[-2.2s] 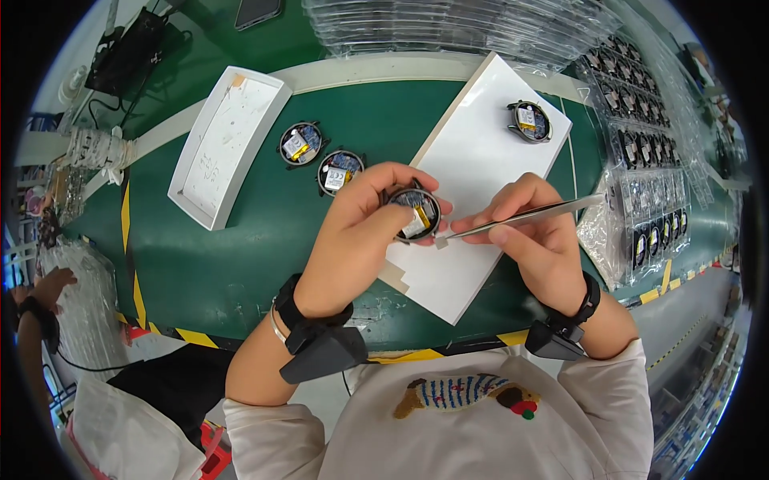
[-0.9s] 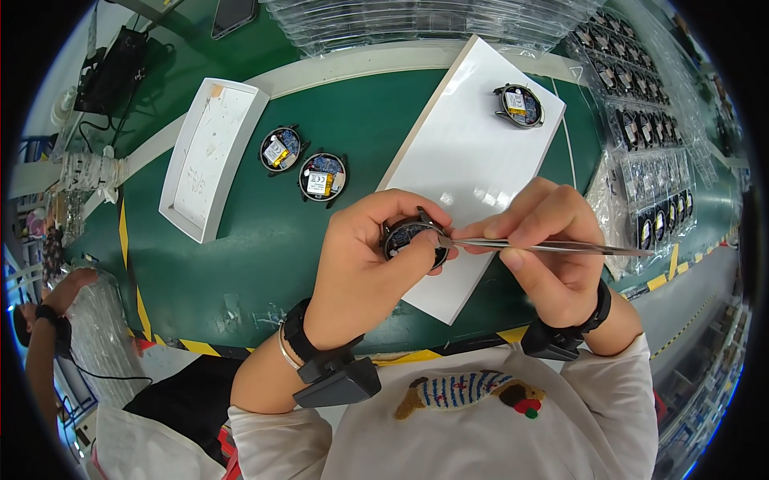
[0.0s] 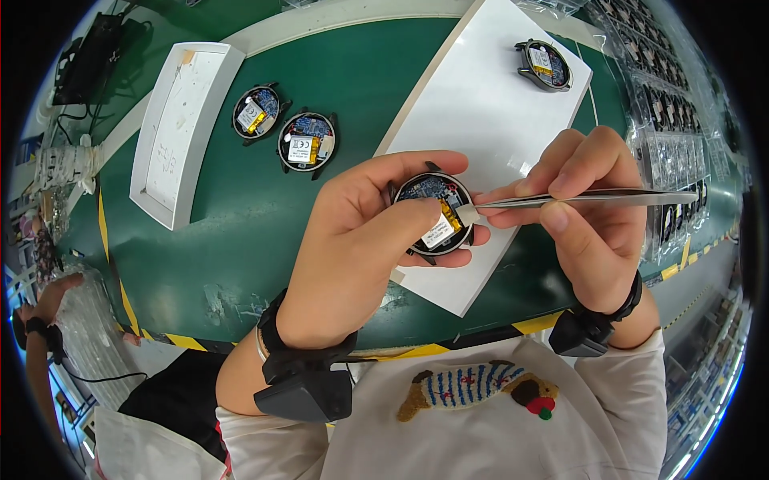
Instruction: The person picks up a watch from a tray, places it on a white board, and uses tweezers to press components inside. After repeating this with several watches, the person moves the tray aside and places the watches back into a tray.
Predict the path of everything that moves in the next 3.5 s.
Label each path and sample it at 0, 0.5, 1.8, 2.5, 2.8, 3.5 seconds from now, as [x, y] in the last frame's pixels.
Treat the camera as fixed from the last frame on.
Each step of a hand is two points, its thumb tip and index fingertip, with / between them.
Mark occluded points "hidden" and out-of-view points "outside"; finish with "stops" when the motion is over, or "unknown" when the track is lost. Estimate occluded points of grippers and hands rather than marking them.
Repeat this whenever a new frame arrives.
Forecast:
metal tweezers: [586, 199] [610, 178] [569, 175] [585, 153] [587, 148] hidden
open-backed round watch: [433, 214] [422, 205] [307, 142] [251, 11] [249, 9] [242, 5]
left hand: [428, 199]/[456, 162] [417, 199]/[448, 152] [324, 143]/[317, 84] [242, 15]/outside outside unknown
right hand: [552, 209]/[562, 189] [573, 195]/[588, 181] [544, 185]/[542, 168] [552, 170]/[554, 153] [555, 158]/[558, 140] [549, 141]/[545, 132]

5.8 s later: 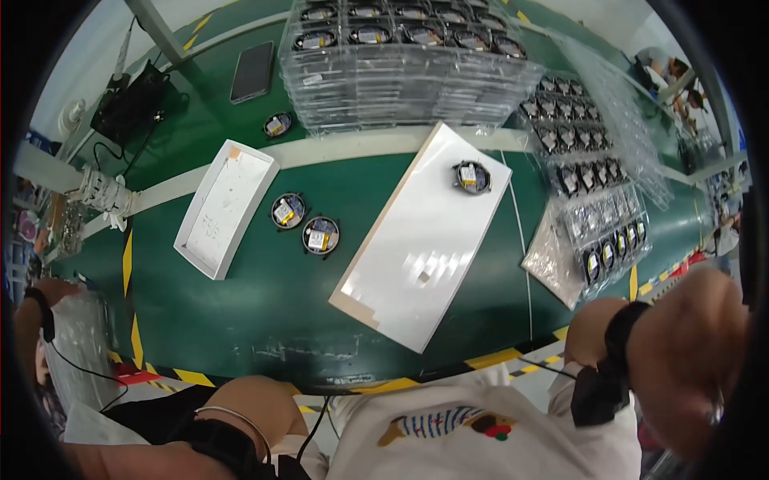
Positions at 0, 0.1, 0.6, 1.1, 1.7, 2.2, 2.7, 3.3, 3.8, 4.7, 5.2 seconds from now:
metal tweezers: hidden [699, 346] [483, 173] [457, 231] [474, 252] [484, 250] [492, 266] [488, 263] [488, 259] [496, 280] [485, 306]
open-backed round watch: [471, 176] [471, 176] [470, 186] [358, 249] [380, 264] [381, 275] [381, 280] [389, 278] [395, 274] [406, 282] [392, 284]
right hand: [671, 298]/[666, 310] [648, 252]/[647, 253] [467, 209]/[482, 167] [432, 265]/[423, 237] [452, 274]/[454, 263] [461, 271]/[467, 257] [471, 285]/[476, 270] [466, 277]/[470, 262] [463, 271]/[471, 259] [461, 283]/[465, 276] [454, 302]/[456, 296]

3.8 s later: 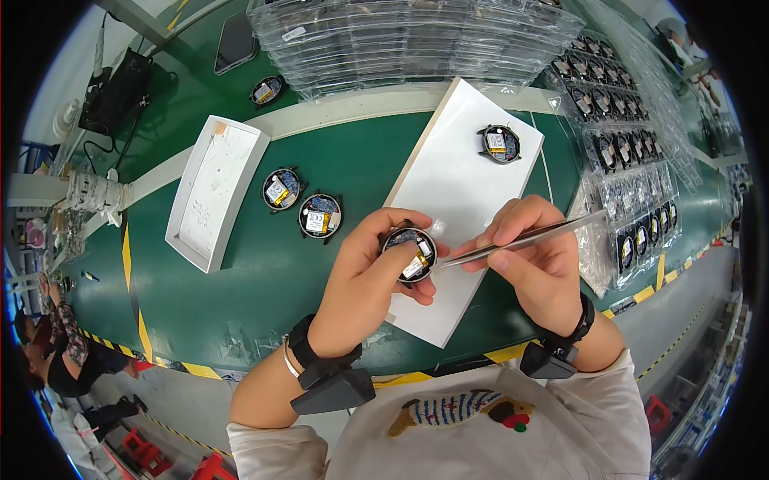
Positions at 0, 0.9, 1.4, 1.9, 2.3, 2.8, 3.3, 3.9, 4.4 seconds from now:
metal tweezers: [524, 240] [532, 266] [518, 301] [512, 295] [517, 276] [521, 277] hidden hidden hidden
open-backed round watch: [408, 254] [422, 265] [406, 268] [424, 264] [428, 264] [426, 264] [287, 196] [320, 204] [316, 196]
open-backed round watch: [500, 143] [500, 143] [500, 143] [500, 143] [500, 143] [500, 143] [500, 143] [475, 189] [404, 261]
left hand: [413, 246]/[428, 225] [436, 264]/[441, 237] [427, 265]/[431, 249] [437, 270]/[436, 233] [443, 273]/[441, 236] [435, 267]/[440, 234] [298, 201]/[294, 169] [328, 208]/[318, 169] [420, 257]/[428, 236]
right hand: [493, 254]/[503, 239] [489, 267]/[495, 260] [480, 292]/[484, 289] [478, 275]/[477, 274] [478, 269]/[480, 265] [481, 268]/[483, 265] [533, 169]/[536, 143] [483, 220]/[482, 157] [498, 237]/[475, 210]

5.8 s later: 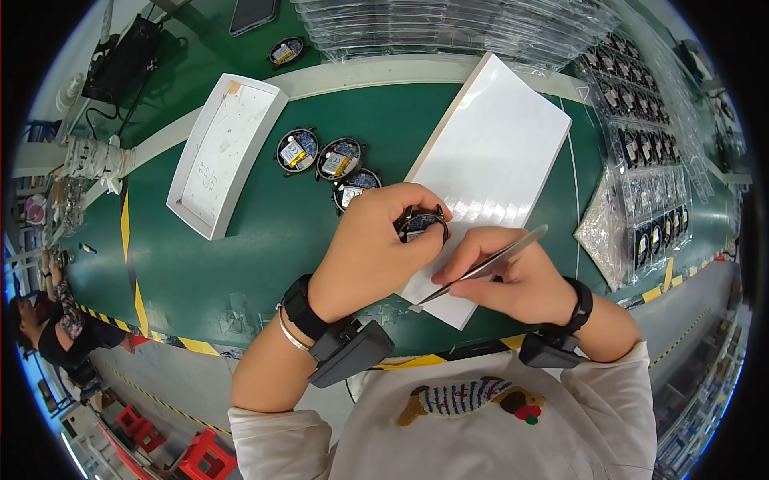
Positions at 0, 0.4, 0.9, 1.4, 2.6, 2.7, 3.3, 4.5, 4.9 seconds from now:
metal tweezers: [481, 268] [557, 226] [564, 259] [519, 162] hidden hidden hidden [505, 170] [505, 170]
open-backed round watch: [422, 230] [434, 239] [434, 245] [433, 226] [369, 155] [370, 154] [374, 158] hidden [621, 178]
open-backed round watch: [298, 150] [298, 150] [298, 150] [298, 150] [308, 158] [312, 157] [351, 170] hidden hidden
open-backed round watch: [357, 192] [357, 192] [357, 192] [357, 192] [357, 192] [357, 192] [378, 221] hidden hidden
left hand: [432, 231]/[441, 215] [442, 230]/[461, 203] [446, 235]/[463, 211] [451, 237]/[456, 188] [304, 174]/[299, 113] [312, 177]/[310, 118] [385, 239]/[362, 197] [233, 301]/[222, 278] [227, 297]/[221, 277]
right hand: [456, 290]/[457, 278] [522, 228]/[530, 216] [525, 257]/[531, 250] [524, 185]/[512, 161] [365, 182]/[323, 145] [368, 181]/[328, 147] [381, 184]/[350, 141] [351, 244]/[338, 225] [618, 194]/[636, 173]

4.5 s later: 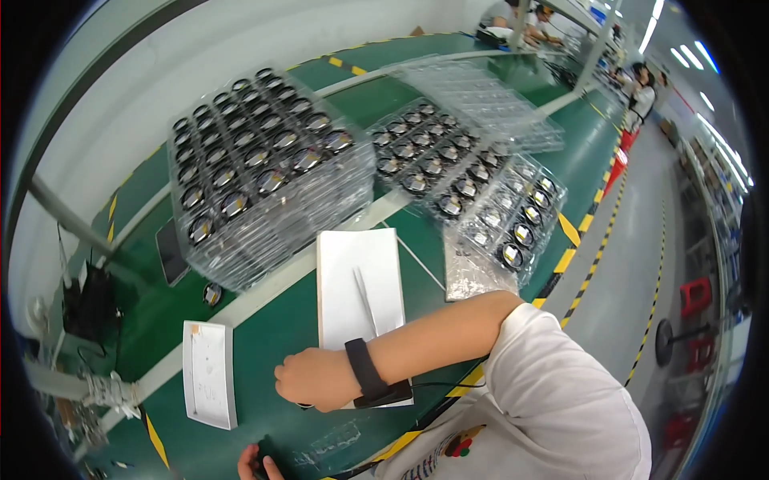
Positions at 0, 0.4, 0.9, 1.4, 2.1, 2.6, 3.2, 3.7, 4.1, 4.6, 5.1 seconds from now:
open-backed round watch: hidden [462, 223] [484, 204] [500, 191] stops
open-backed round watch: hidden hidden hidden hidden hidden hidden [477, 125] [477, 125] [460, 114] [502, 132] [520, 164]
empty clear plastic tray: [478, 102] [478, 102] [478, 102] [478, 102] [478, 102] [472, 98] [551, 124] [560, 131] stops
left hand: [267, 461]/[252, 450] [262, 460]/[251, 449] [262, 456]/[251, 448] [263, 453]/[252, 446] [258, 448]/[248, 441] [255, 445]/[248, 442] [250, 440]/[245, 441] [248, 440]/[242, 442] [246, 444]/[243, 446] [241, 438]/[240, 444] [247, 436]/[241, 437]
right hand: [314, 394]/[300, 387] [454, 245]/[460, 217] [475, 221]/[486, 196] [494, 203]/[504, 183] [523, 161]/[527, 151] [525, 145]/[513, 117] [585, 172]/[578, 156] [507, 119]/[501, 110] [459, 118]/[458, 105] [503, 141]/[494, 125] [542, 185]/[534, 166]

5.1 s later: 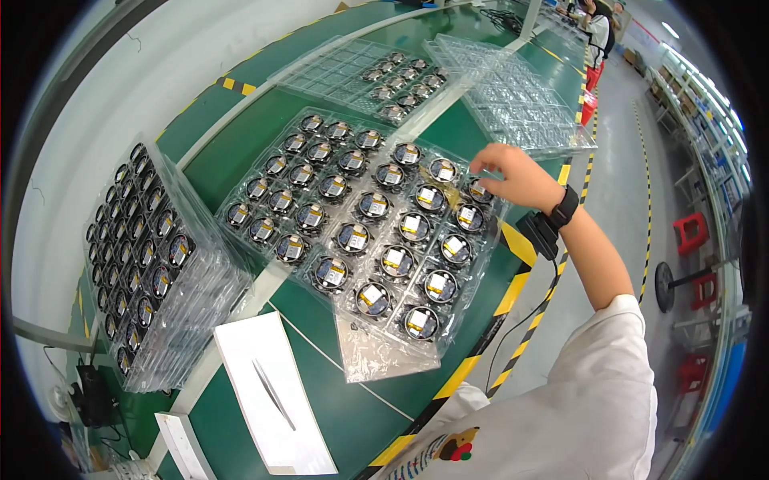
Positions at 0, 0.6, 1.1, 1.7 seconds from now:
open-backed round watch: [481, 190] [473, 213] [462, 240] [457, 255]
open-backed round watch: [470, 217] [470, 217] [461, 242] [457, 255]
open-backed round watch: [455, 248] [455, 248] [456, 251] [451, 266]
right hand: [483, 189]/[469, 163] [485, 222]/[465, 191] [473, 255]/[452, 223] [466, 277]/[438, 246]

